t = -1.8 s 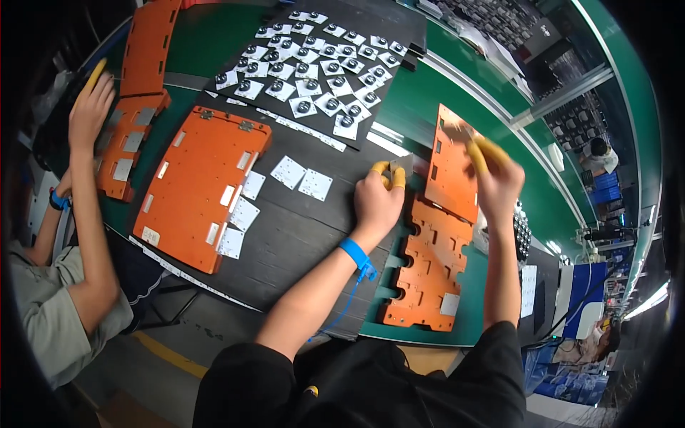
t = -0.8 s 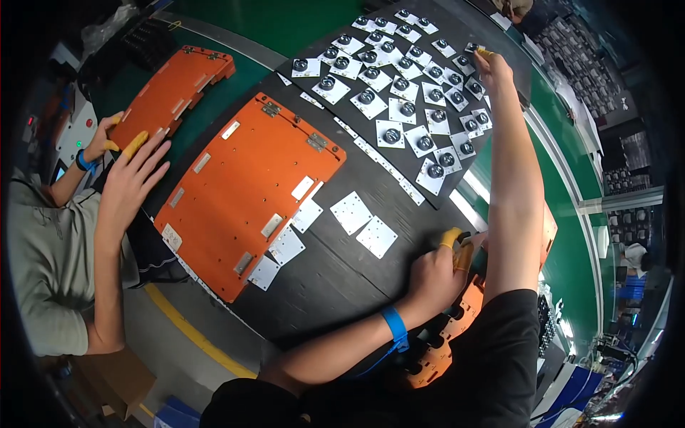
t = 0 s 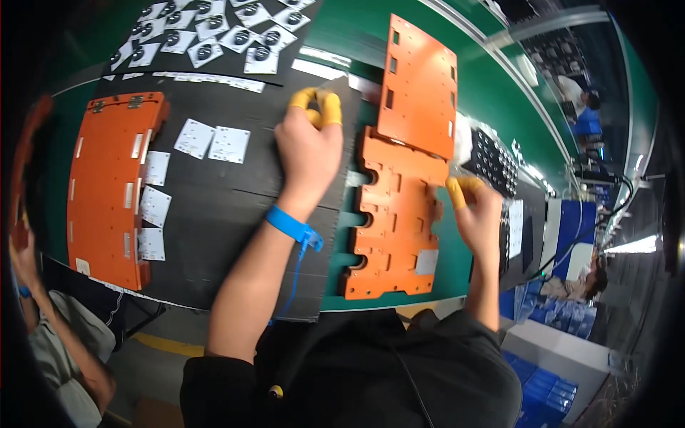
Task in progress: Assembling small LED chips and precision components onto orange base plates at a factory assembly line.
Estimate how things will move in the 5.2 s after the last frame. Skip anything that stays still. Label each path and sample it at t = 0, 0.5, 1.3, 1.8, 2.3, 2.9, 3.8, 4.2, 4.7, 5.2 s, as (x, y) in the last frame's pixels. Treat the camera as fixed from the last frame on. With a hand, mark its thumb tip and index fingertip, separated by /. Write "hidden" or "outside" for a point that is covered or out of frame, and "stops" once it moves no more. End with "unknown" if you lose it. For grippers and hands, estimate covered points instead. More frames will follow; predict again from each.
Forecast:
white square LED board with black lens: (426, 262) (424, 263) (420, 257) (429, 246) (462, 204) outside outside outside stops
white square LED board with black lens: (333, 92) (337, 102) (334, 95) (319, 93) (325, 97) (351, 88) (370, 96) (362, 94) (387, 104) (377, 135)
left hand: (333, 98)/(320, 99) (333, 110)/(318, 107) (327, 103)/(316, 97) (307, 101)/(300, 91) (316, 102)/(308, 98) (347, 94)/(335, 92) (363, 107)/(350, 96) (354, 114)/(352, 101) (368, 117)/(373, 89) (365, 137)/(354, 144)
right hand: (446, 186)/(449, 189) (432, 261)/(435, 266) (413, 254)/(427, 259) (432, 241)/(439, 255) (477, 209)/(467, 211) outside outside (258, 29)/(255, 22) (395, 91)/(391, 67) (428, 158)/(422, 148)

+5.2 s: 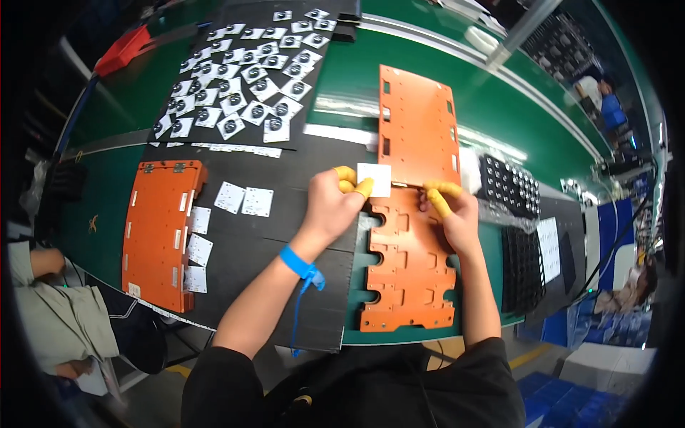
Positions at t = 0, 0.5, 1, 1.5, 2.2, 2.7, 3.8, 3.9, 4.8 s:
white square LED board with black lens: (374, 180) (382, 213) (385, 221) (381, 216) stops
white square LED board: (257, 202) (257, 202) (257, 202) (257, 202) (284, 220) (295, 213) (417, 215) (419, 217) (423, 220)
left hand: (367, 183)/(360, 191) (370, 209)/(360, 220) (369, 221)/(359, 232) (339, 191)/(323, 191) (291, 234)/(287, 216) (298, 226)/(291, 206) (407, 230)/(422, 206) (413, 234)/(427, 208) (418, 237)/(431, 213)
right hand: (431, 193)/(425, 184) (419, 194)/(413, 187) (417, 195)/(411, 187) (420, 194)/(413, 186) (460, 174)/(463, 164) (499, 161)/(499, 157) (422, 240)/(430, 219) (424, 241)/(431, 219) (426, 244)/(430, 225)

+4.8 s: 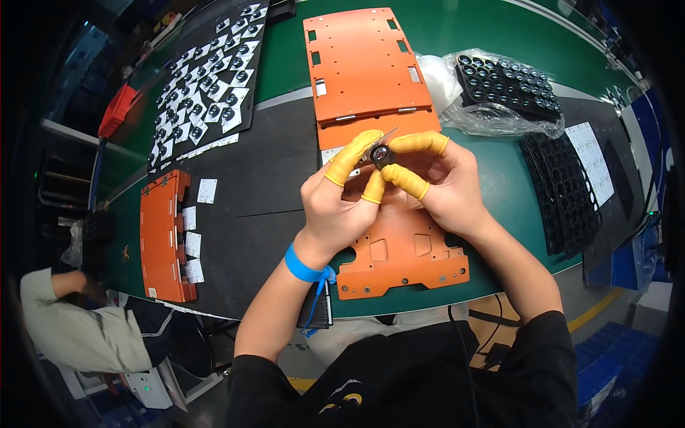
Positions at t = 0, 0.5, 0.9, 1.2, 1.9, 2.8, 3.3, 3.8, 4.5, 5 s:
white square LED board: (377, 146) (378, 149) (381, 146) (382, 144) (387, 154) (386, 161) (398, 171) (432, 145) (429, 145) (426, 148)
left hand: (382, 169)/(376, 132) (383, 171)/(378, 136) (368, 165)/(375, 133) (367, 165)/(375, 137) (376, 171)/(382, 151) (372, 177)/(385, 160) (373, 187)/(384, 168) (338, 146)/(337, 122) (344, 147)/(339, 122) (334, 142)/(324, 116)
right hand: (391, 174)/(390, 149) (392, 179)/(395, 154) (392, 174)/(398, 153) (393, 172)/(400, 151) (408, 147)/(399, 137) (397, 167)/(405, 184) (401, 165)/(403, 186) (440, 138)/(451, 154) (439, 146)/(452, 156) (432, 148)/(452, 162)

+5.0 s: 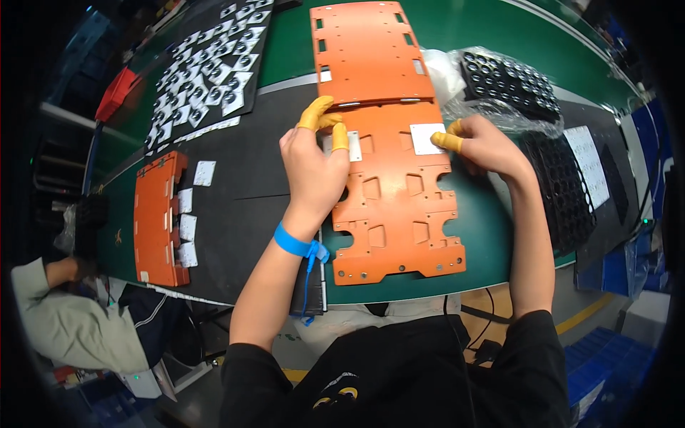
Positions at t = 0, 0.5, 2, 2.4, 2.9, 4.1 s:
white square LED board: (203, 173) (203, 173) (203, 173) (203, 173) (203, 173) (286, 133)
left hand: (339, 128)/(331, 101) (253, 131)/(218, 129) (320, 118)/(316, 94) (408, 164)/(420, 140) (411, 166)/(418, 142) (296, 140)/(272, 136)
right hand: (435, 139)/(453, 155) (449, 117)/(457, 131) (422, 131)/(442, 149) (430, 136)/(446, 153) (434, 137)/(451, 152) (514, 89)/(521, 74)

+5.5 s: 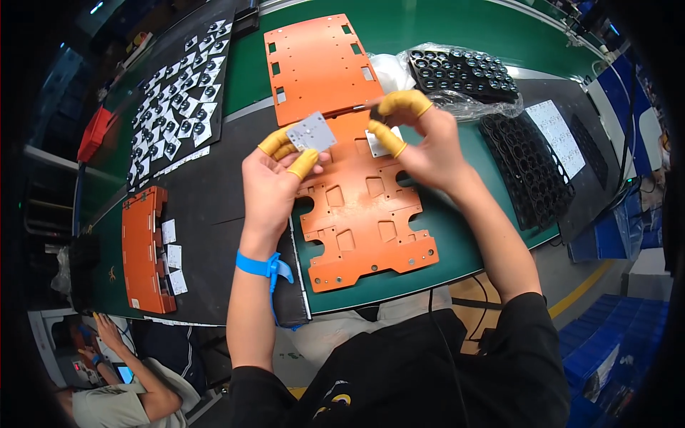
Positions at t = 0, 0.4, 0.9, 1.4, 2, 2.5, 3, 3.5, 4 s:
white square LED board: (311, 134) (335, 142) (337, 134) (343, 142) (332, 151) (330, 140) (347, 153) (403, 172) (400, 179)
small round black lens: (377, 112) (345, 155) (351, 141) (351, 146) (345, 145) (334, 147) hidden hidden hidden
left hand: (312, 148)/(310, 130) (329, 154)/(331, 134) (332, 158)/(332, 131) (337, 165)/(338, 138) (345, 167)/(340, 142) (338, 161)/(329, 145) (342, 172)/(343, 156) (307, 153)/(301, 129) (368, 196)/(380, 176)
right hand: (376, 127)/(381, 112) (351, 166)/(344, 144) (352, 156)/(358, 136) (361, 157)/(358, 144) (358, 157)/(355, 136) (358, 155)/(352, 133) (354, 145)/(367, 161) (413, 170)/(424, 173) (411, 178)/(430, 186)

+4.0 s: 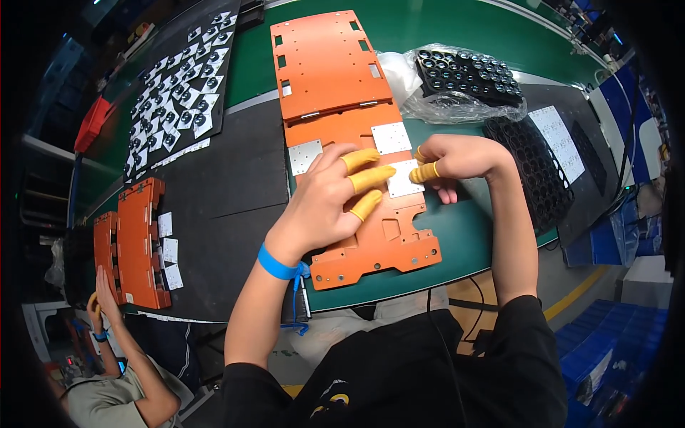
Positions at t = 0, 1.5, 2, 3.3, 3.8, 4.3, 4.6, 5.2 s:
white square LED board: (165, 225) (165, 225) (165, 225) hidden (208, 168) (241, 145) (276, 125) (336, 135)
small round black lens: hidden hidden hidden hidden hidden hidden (391, 110) (360, 145)
left hand: (371, 194)/(384, 173) (323, 156)/(320, 146) (202, 151)/(186, 150) (217, 171)/(205, 167) (215, 167)/(196, 166) (235, 138)/(228, 137) (268, 128)/(261, 115) (323, 146)/(324, 135)
right hand: (413, 177)/(432, 185) (471, 82)/(477, 71) (479, 82)/(482, 72) (459, 74)/(465, 58) (441, 77)/(443, 54) (415, 91)/(416, 72) (388, 118)/(380, 95) (363, 157)/(359, 135)

